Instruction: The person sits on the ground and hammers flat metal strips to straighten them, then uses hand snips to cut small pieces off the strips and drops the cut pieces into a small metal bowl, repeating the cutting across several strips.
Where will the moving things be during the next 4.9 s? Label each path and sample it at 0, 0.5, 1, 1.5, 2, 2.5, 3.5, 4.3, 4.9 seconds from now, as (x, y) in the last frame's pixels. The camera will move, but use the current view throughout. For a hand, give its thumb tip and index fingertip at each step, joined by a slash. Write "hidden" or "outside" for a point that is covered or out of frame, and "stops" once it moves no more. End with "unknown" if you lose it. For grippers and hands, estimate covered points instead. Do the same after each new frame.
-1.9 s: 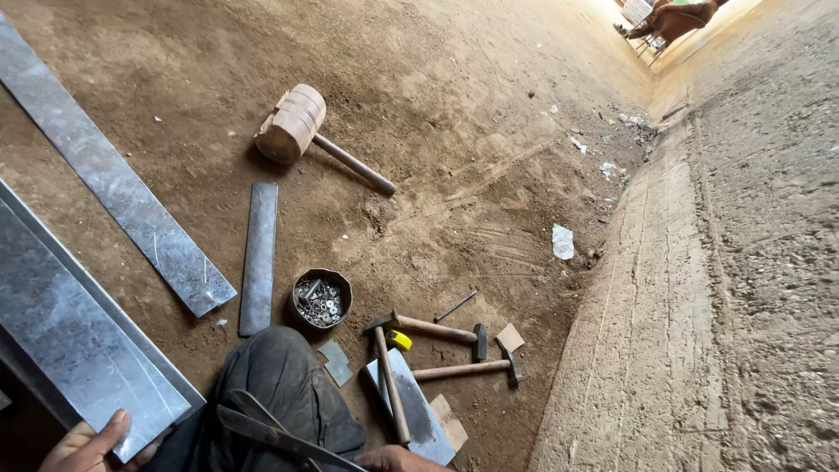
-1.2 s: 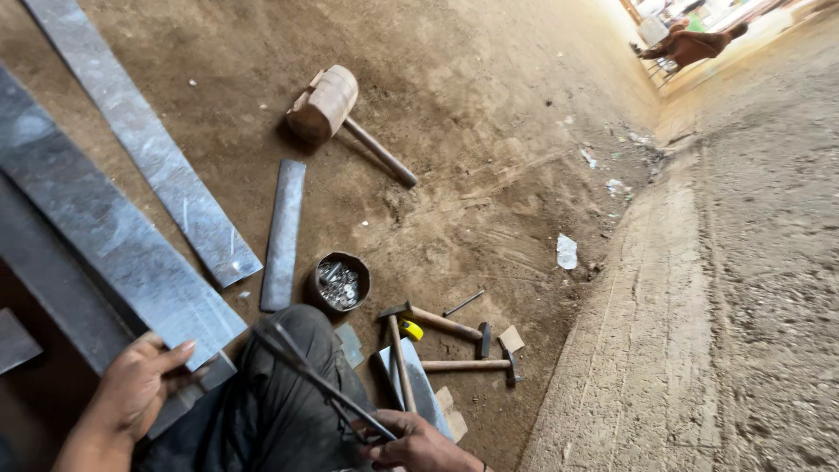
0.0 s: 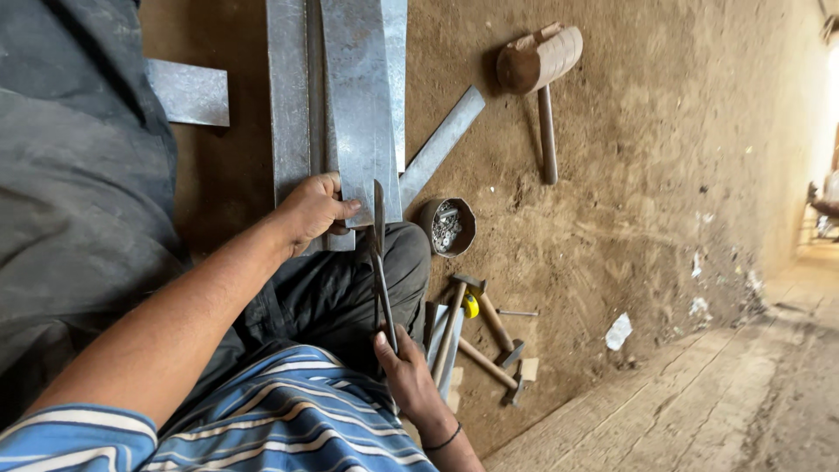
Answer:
large metal hand snips: (380, 269) (374, 272) (367, 269) (374, 259) (353, 265) (355, 258) (378, 252) (379, 276) (378, 267)
long galvanized metal strip: (358, 105) (352, 122) (335, 82) (339, 73) (336, 115) (345, 95) (350, 86) (338, 84) (338, 86)
left hand: (367, 201)/(366, 199) (362, 206)/(363, 201) (352, 208)/(361, 201) (353, 203)/(360, 197) (343, 209)/(339, 216) (347, 201)/(349, 202) (362, 201)/(373, 196) (358, 204)/(367, 194) (356, 206)/(364, 198)
right hand: (380, 335)/(378, 330) (360, 340)/(361, 347) (370, 345)/(382, 342) (379, 326)/(382, 335) (359, 337)/(355, 326) (374, 328)/(370, 316) (374, 325)/(376, 332) (393, 368)/(378, 339) (392, 361)/(381, 321)

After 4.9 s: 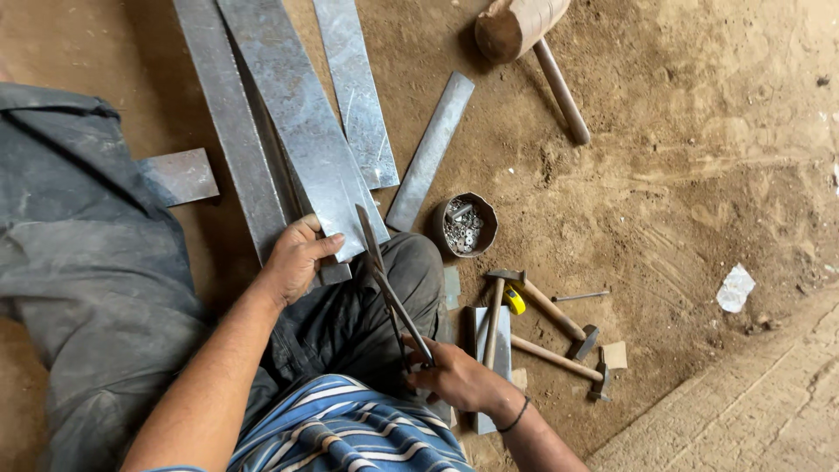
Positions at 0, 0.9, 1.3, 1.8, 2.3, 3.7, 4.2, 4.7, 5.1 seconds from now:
large metal hand snips: (385, 286) (348, 261) (389, 342) (416, 322) (410, 317) (467, 335) (407, 380) stops
long galvanized metal strip: (302, 125) (307, 134) (293, 101) outside (354, 118) stops
long galvanized metal strip: (177, 178) (177, 178) (177, 178) (177, 178) (177, 178) hidden (79, 319) (186, 292) (179, 290)
small notched sheet metal template: (451, 286) (451, 286) (451, 286) (451, 286) (451, 286) (451, 286) (451, 275) (437, 294) (387, 297)
left hand: (342, 234)/(351, 223) (351, 231)/(357, 226) (348, 221)/(352, 212) (401, 163)/(399, 157) (310, 152)/(288, 124) unknown
right hand: (415, 380)/(402, 339) (399, 339)/(409, 349) (412, 371)/(414, 382) (401, 353)/(402, 362) (400, 355)/(404, 377) (405, 365)/(413, 380) (447, 275)/(466, 270) (435, 298)/(434, 286) (402, 307)/(389, 295)

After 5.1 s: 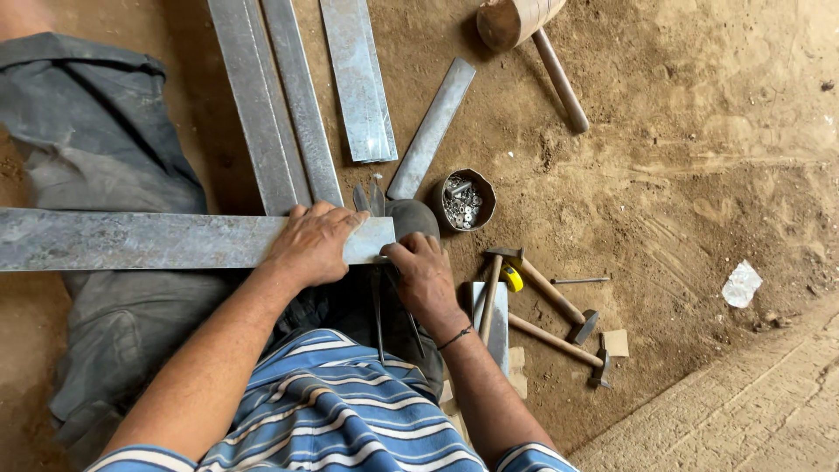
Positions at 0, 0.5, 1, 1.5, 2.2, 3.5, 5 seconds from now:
large metal hand snips: (378, 279) (378, 279) (378, 279) (378, 279) (378, 279) (367, 249) (339, 226)
long galvanized metal strip: (190, 241) (187, 240) (192, 242) (199, 247) (103, 241) (270, 58) (312, 93)
small notched sheet metal template: (385, 253) (384, 261) (381, 240) (414, 249) (455, 260) stops
left hand: (333, 258)/(360, 215) (342, 261)/(365, 224) (335, 260)/(366, 222) (348, 296)/(364, 224) (33, 191)/outside (306, 231)/(316, 235) (339, 183)/(347, 178)
right hand: (399, 264)/(388, 251) (396, 270)/(387, 260) (399, 250)/(386, 237) (444, 278)/(461, 253) (312, 289)/(345, 292) (390, 307)/(409, 289) (385, 318)/(394, 288)

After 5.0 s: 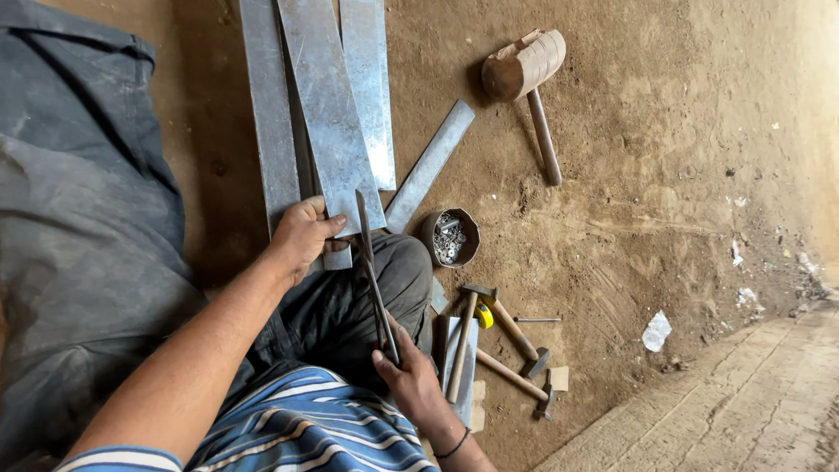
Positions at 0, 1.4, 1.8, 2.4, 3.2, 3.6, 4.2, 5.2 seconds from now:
large metal hand snips: (372, 278) (391, 261) (391, 262) (344, 245) (320, 245) (319, 239) (306, 237) (311, 247)
long galvanized metal strip: (328, 115) (337, 97) (334, 102) (304, 96) (290, 72) (291, 69) (282, 69) (283, 58)
left hand: (348, 214)/(355, 209) (369, 203)/(375, 202) (364, 208)/(371, 206) (313, 189)/(320, 187) (345, 243)/(344, 277) (360, 244)/(327, 249) (339, 242)/(321, 257) (345, 243)/(317, 253)
right hand: (375, 355)/(382, 323) (404, 319)/(402, 328) (402, 326)/(394, 329) (350, 336)/(350, 327) (317, 349)/(299, 329) (319, 336)/(302, 325) (305, 331)/(296, 322) (306, 328)/(298, 322)

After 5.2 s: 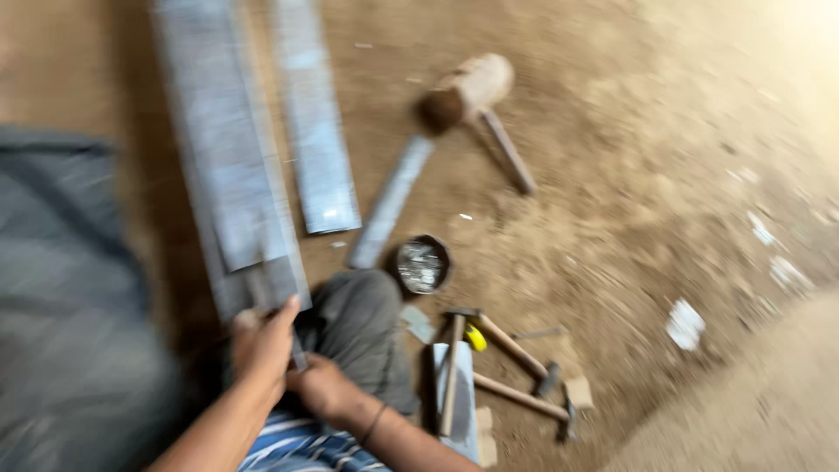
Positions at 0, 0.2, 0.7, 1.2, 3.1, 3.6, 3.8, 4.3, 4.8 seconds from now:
large metal hand snips: (269, 295) (263, 289) (268, 279) (276, 285) (298, 318) (322, 366) (328, 357) stops
long galvanized metal strip: (216, 131) (225, 124) (226, 142) (237, 143) hidden hidden hidden (181, 273) (191, 278)
small wooden-handled hammer: (451, 370) (451, 370) (451, 370) (451, 370) (451, 370) (451, 370) (451, 370) (451, 370) (442, 326)
left hand: (295, 285)/(275, 300) (304, 284)/(297, 309) (308, 265)/(277, 299) (306, 273)/(289, 291) unknown
right hand: (273, 376)/(266, 371) (266, 386)/(264, 389) (269, 366)/(259, 364) (292, 378)/(294, 377) (382, 387)/(399, 393) (355, 419)/(379, 420) (400, 366)/(407, 364) (423, 316)/(432, 311) (431, 312)/(437, 315)

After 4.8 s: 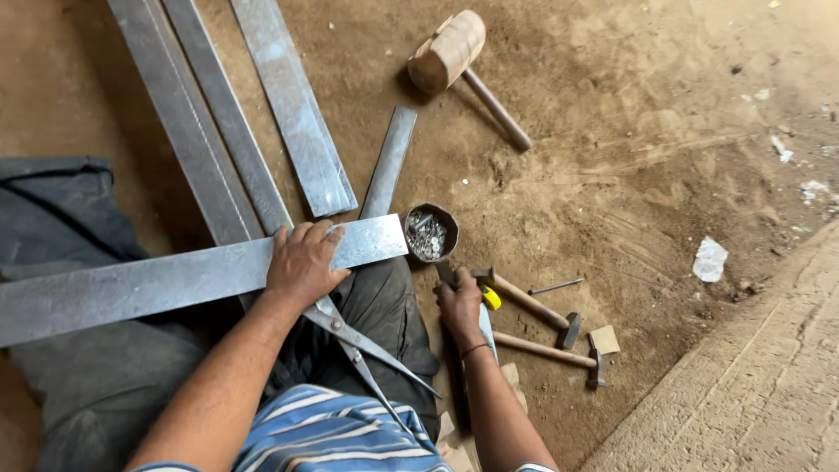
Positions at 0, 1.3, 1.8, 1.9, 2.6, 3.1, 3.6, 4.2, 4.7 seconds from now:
long galvanized metal strip: (197, 277) (112, 266) (105, 269) (103, 269) (97, 269) (40, 282) outside outside (160, 270)
small wooden-handled hammer: (452, 291) (329, 270) (325, 257) (326, 261) (323, 263) (345, 269) (336, 273) (364, 270) (499, 312)
left hand: (351, 274)/(345, 220) (264, 244)/(269, 227) (262, 248)/(268, 229) (262, 245)/(268, 227) (259, 246)/(269, 229) (286, 243)/(269, 208) (297, 246)/(290, 210) (298, 256)/(282, 215) (280, 296)/(282, 237)
right hand: (440, 280)/(446, 282) (371, 301)/(378, 322) (365, 288)/(374, 311) (365, 287)/(375, 307) (364, 292)/(375, 317) (381, 302)/(386, 320) (379, 300)/(386, 317) (395, 294)/(395, 311) (486, 340)/(493, 349)

